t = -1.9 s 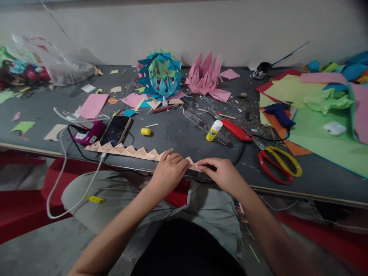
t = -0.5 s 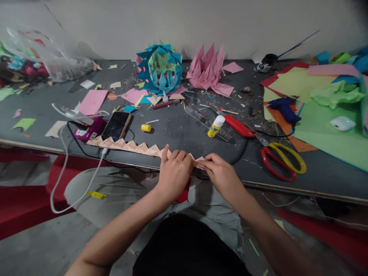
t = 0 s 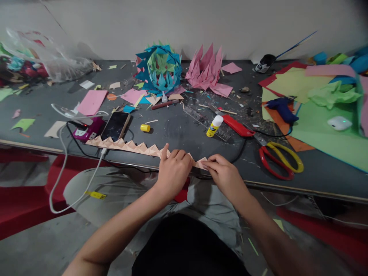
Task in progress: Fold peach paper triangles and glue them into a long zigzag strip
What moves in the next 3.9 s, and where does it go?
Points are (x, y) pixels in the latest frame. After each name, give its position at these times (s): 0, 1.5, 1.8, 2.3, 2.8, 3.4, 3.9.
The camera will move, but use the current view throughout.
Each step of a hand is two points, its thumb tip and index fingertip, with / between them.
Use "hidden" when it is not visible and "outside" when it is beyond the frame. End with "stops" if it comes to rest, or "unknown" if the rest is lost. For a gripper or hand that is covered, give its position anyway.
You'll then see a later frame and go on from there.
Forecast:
peach paper zigzag strip: (145, 150) (146, 151) (146, 152) (147, 153) (149, 157) (155, 158) (154, 159)
left hand: (189, 160)/(188, 164) (190, 177)/(195, 162) (189, 179)/(195, 164) (168, 163)/(173, 155) (171, 163)/(173, 165) (171, 162)/(172, 163) (159, 160)/(159, 162)
right hand: (207, 163)/(199, 165) (203, 180)/(195, 166) (201, 185)/(195, 169) (205, 173)/(204, 166) (208, 167)/(204, 168) (226, 142)/(208, 134) (215, 133)/(205, 131)

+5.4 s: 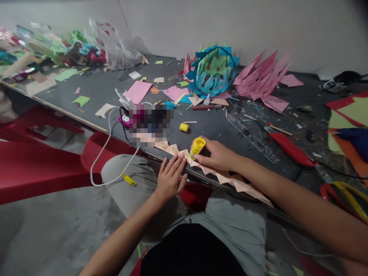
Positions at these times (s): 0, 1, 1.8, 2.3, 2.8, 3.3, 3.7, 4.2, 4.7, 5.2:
peach paper zigzag strip: (193, 160) (194, 161) (195, 163) (197, 166) (198, 166) (194, 164) (196, 164) (196, 163) (194, 162) (196, 158)
yellow glue stick: (197, 148) (214, 151) (214, 153) (209, 153) (202, 159) (255, 145) (272, 174) (227, 173) (218, 179) (236, 171)
left hand: (184, 174)/(187, 159) (199, 180)/(195, 161) (200, 182)/(195, 159) (199, 181)/(196, 166) (198, 179)/(196, 165) (195, 174)/(197, 166) (199, 167)/(199, 164) (195, 174)/(203, 169) (195, 175)/(203, 170) (206, 175)/(214, 168)
right hand: (196, 156)/(196, 150) (211, 159)/(210, 153) (210, 161)/(209, 155) (206, 161)/(205, 153) (202, 167)/(201, 161) (241, 152)/(244, 146) (260, 176)/(266, 168) (223, 185)/(211, 176) (211, 201)/(205, 185) (232, 184)/(220, 176)

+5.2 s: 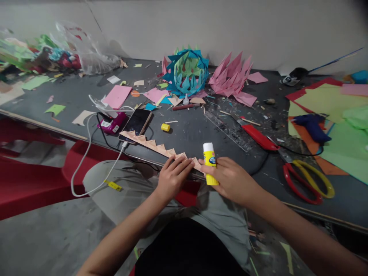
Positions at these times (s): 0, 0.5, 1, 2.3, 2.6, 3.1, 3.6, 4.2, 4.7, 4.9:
yellow glue stick: (210, 164) (226, 177) (224, 208) (217, 157) (211, 158) (203, 159) (203, 161) (236, 150) (234, 151) (224, 152)
left hand: (188, 172)/(194, 164) (204, 178)/(206, 166) (229, 214)/(237, 203) (192, 164)/(197, 163) (191, 164)/(194, 165) (192, 166)/(194, 166) (192, 165)/(194, 164) (193, 174)/(201, 169) (196, 166)/(199, 167) (195, 168)/(197, 170)
right hand: (210, 176)/(199, 170) (215, 196)/(215, 184) (237, 209)/(225, 237) (217, 161)/(213, 147) (209, 163)/(207, 151) (201, 166)/(196, 157) (203, 166)/(198, 159) (240, 151)/(235, 145) (236, 151)/(233, 145) (223, 156)/(221, 148)

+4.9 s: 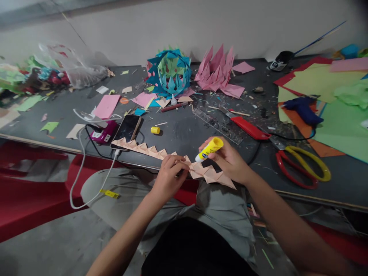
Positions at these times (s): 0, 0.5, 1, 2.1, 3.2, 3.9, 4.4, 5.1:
peach paper zigzag strip: (171, 159) (168, 156) (173, 158) (170, 157) (175, 158) (178, 154) (179, 152) (173, 149)
yellow glue stick: (209, 150) (189, 159) (230, 147) (208, 161) (246, 154) (234, 163) (223, 165) (225, 153)
left hand: (186, 168)/(188, 170) (186, 169)/(185, 172) (187, 174)/(194, 167) (194, 172)/(196, 169) (202, 183)/(206, 171) (207, 172)/(209, 172) (208, 172)/(208, 173) (206, 166)/(208, 165)
right hand: (208, 154)/(207, 145) (190, 166)/(185, 160) (236, 146)/(231, 140) (206, 167)/(202, 160) (245, 159)/(241, 150) (232, 169)/(228, 161) (221, 172)/(216, 164) (222, 159)/(218, 149)

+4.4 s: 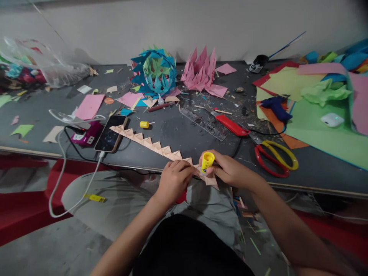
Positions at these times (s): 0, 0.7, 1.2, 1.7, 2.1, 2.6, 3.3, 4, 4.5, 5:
peach paper zigzag strip: (164, 152) (159, 149) (164, 145) (164, 146) (165, 146) (164, 147) (165, 147) (160, 164) (159, 163) (155, 162)
yellow glue stick: (207, 162) (208, 150) (206, 154) (211, 152) (231, 146) (230, 145) (234, 146) (214, 140) (228, 144) (248, 151)
left hand: (194, 170)/(195, 170) (192, 164)/(195, 163) (193, 164)/(195, 162) (192, 163)/(194, 161) (205, 181)/(197, 161) (214, 191)/(201, 163) (206, 179)/(204, 163) (212, 183)/(207, 166) (211, 184)/(209, 165) (210, 174)/(208, 167)
right hand: (205, 169)/(201, 161) (205, 156)/(202, 147) (205, 160)/(199, 152) (210, 156)/(206, 151) (233, 147)/(231, 141) (231, 147)/(229, 141) (229, 150)/(233, 142) (218, 142)/(204, 136) (229, 146)/(240, 140) (247, 151)/(253, 143)

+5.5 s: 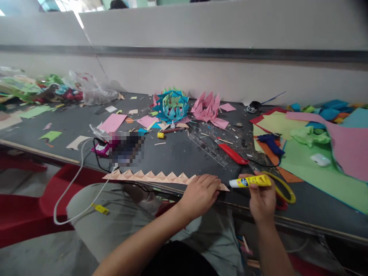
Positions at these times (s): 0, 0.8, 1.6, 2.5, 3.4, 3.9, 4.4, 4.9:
peach paper zigzag strip: (166, 179) (163, 177) (163, 176) (164, 173) (165, 173) (166, 172) (172, 175) (172, 175)
yellow glue stick: (250, 182) (237, 178) (228, 176) (228, 176) (229, 174) (233, 176) (217, 152) (215, 153)
left hand: (216, 189)/(219, 182) (221, 188)/(218, 185) (219, 186)/(215, 189) (222, 188)/(216, 190) (222, 189)/(217, 190) (222, 191)/(216, 190) (178, 135)/(175, 139) (161, 127)/(161, 124)
right hand: (251, 182)/(254, 174) (238, 178)/(239, 167) (224, 178)/(222, 170) (224, 168)/(224, 169) (225, 168)/(229, 167) (226, 165)/(222, 164) (196, 162)/(201, 173) (196, 173)/(192, 172)

